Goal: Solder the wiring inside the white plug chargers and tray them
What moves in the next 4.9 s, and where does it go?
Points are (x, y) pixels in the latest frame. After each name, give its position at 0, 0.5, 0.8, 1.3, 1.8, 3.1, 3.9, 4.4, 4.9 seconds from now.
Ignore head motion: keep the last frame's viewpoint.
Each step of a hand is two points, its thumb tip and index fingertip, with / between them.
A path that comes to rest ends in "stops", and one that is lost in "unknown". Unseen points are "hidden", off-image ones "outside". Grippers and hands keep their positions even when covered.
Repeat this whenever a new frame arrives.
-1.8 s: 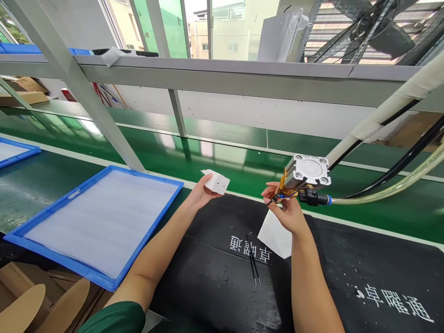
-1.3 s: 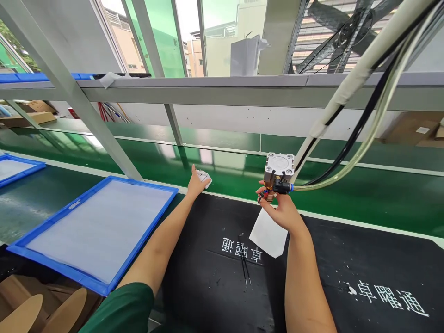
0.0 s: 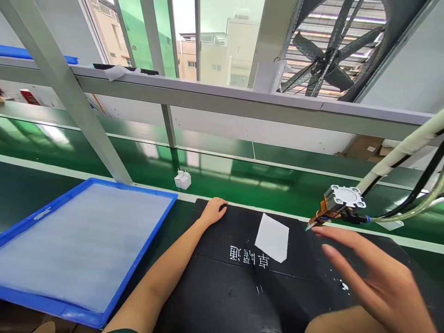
white plug charger: (392, 224) (392, 224) (392, 224) (392, 224) (392, 224) (392, 224) (392, 224) (392, 224) (283, 199)
gold and silver pneumatic dispensing tool: (337, 203) (330, 189) stops
left hand: (224, 207)/(228, 205) (240, 226)/(242, 226) (238, 225)/(238, 226) (237, 225)/(238, 225) (237, 225)/(238, 225) (235, 224)/(233, 226) (237, 225)/(236, 226) (238, 222)/(239, 223) (234, 214)/(238, 214)
right hand: (324, 248)/(314, 236) (246, 224)/(242, 211) (243, 225)/(236, 213) (243, 227)/(235, 214) (243, 227)/(235, 214) (241, 230)/(232, 213) (241, 230)/(232, 213) (243, 227)/(234, 213) (279, 188)/(292, 183)

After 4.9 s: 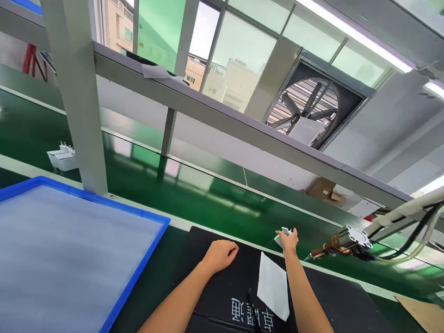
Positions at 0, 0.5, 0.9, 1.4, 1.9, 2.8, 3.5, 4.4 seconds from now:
white plug charger: (282, 238) (273, 235) (249, 263) (267, 280) (299, 287) (261, 256) (258, 251) (257, 253)
gold and silver pneumatic dispensing tool: (347, 241) (347, 241) (347, 241) (347, 241) (347, 241) (323, 227) (339, 238) (343, 242)
left hand: (234, 250)/(238, 251) (233, 249)/(237, 249) (233, 248)/(237, 249) (244, 246)/(248, 244) (267, 292)/(263, 256) (247, 256)/(245, 240) (249, 255)/(246, 244) (249, 260)/(246, 247)
right hand: (277, 224)/(287, 220) (270, 232)/(278, 225) (243, 264)/(247, 241) (244, 280)/(250, 251) (259, 273)/(272, 252) (279, 245)/(281, 231) (273, 254)/(271, 236) (272, 256)/(273, 239)

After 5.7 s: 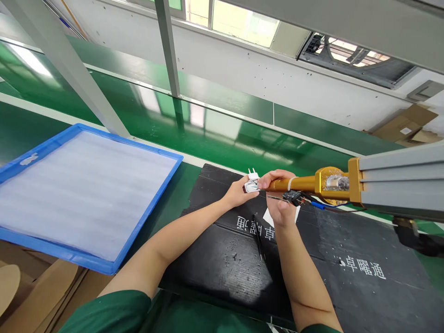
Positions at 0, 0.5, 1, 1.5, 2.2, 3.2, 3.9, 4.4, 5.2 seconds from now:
white plug charger: (252, 184) (251, 184) (253, 187) (249, 187) (247, 185) (250, 190) (248, 190) (249, 190) (240, 175)
gold and silver pneumatic dispensing tool: (382, 183) (389, 178) (410, 195) (419, 177) stops
left hand: (258, 193)/(256, 181) (258, 184)/(255, 181) (259, 195)/(258, 185) (254, 192)/(252, 186) (247, 188)/(252, 185) (257, 195)/(256, 188) (253, 194)/(254, 186) (252, 192)/(255, 185) (239, 164)/(246, 167)
right hand: (278, 201)/(272, 178) (297, 192)/(310, 177) (332, 213)/(349, 200) (253, 199)/(260, 182) (254, 203)/(259, 184) (261, 198)/(269, 185) (259, 199)/(265, 185) stops

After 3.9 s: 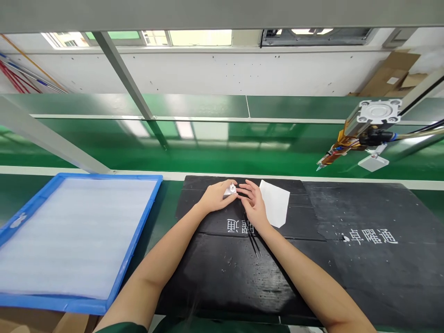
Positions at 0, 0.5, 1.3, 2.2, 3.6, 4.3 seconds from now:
white plug charger: (230, 191) (232, 190) (219, 179) (215, 176) (211, 176) (206, 181)
white plug charger: (373, 162) (373, 162) (373, 162) (373, 162) (294, 162) (252, 199)
left hand: (236, 193)/(237, 185) (235, 192)/(237, 183) (215, 168)/(223, 169) (216, 171)/(210, 165) (213, 178)/(210, 162) (232, 191)/(240, 183)
right hand: (242, 197)/(245, 181) (242, 197)/(245, 180) (242, 196)/(243, 180) (239, 202)/(231, 187) (305, 150)/(307, 147) (256, 198)/(258, 193)

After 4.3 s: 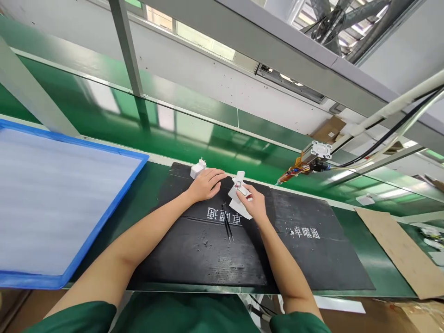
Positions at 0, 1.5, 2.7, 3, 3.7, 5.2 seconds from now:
white plug charger: (239, 189) (222, 177) (221, 179) (223, 182) (223, 183) (220, 180)
gold and silver pneumatic dispensing tool: (312, 158) (312, 158) (295, 154) (296, 156) (293, 157) (297, 161)
left hand: (220, 183)/(228, 177) (227, 185)/(227, 173) (226, 186)/(226, 178) (229, 189)/(227, 185) (229, 191)/(228, 184) (224, 188)/(225, 179)
right hand: (238, 192)/(239, 189) (299, 187)/(306, 188) (238, 178)/(243, 169) (234, 180)/(242, 169) (234, 182)/(240, 171) (241, 181)/(240, 171)

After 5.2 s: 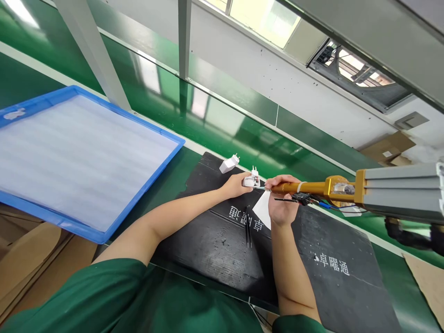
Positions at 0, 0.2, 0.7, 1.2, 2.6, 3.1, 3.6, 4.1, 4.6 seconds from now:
white plug charger: (229, 165) (229, 165) (229, 165) (229, 165) (229, 165) (229, 165) (229, 165) (230, 162) (222, 153)
white plug charger: (250, 180) (251, 175) (253, 185) (247, 183) (251, 191) (247, 189) (248, 193) (247, 179) (232, 161)
gold and silver pneumatic dispensing tool: (385, 191) (380, 184) (384, 201) (380, 195) (370, 194) (362, 191) (355, 189) (357, 192) (352, 190)
left hand: (252, 190)/(254, 180) (256, 183)/(255, 175) (259, 189)/(256, 183) (253, 189)/(251, 184) (254, 196)/(259, 188) (255, 196)/(253, 190) (248, 200)/(251, 189) (248, 183)/(250, 171) (233, 163)/(235, 145)
right hand: (286, 192)/(284, 180) (288, 189)/(287, 179) (317, 207)/(319, 194) (313, 208)/(319, 199) (306, 208)/(317, 197) (304, 207)/(313, 198) stops

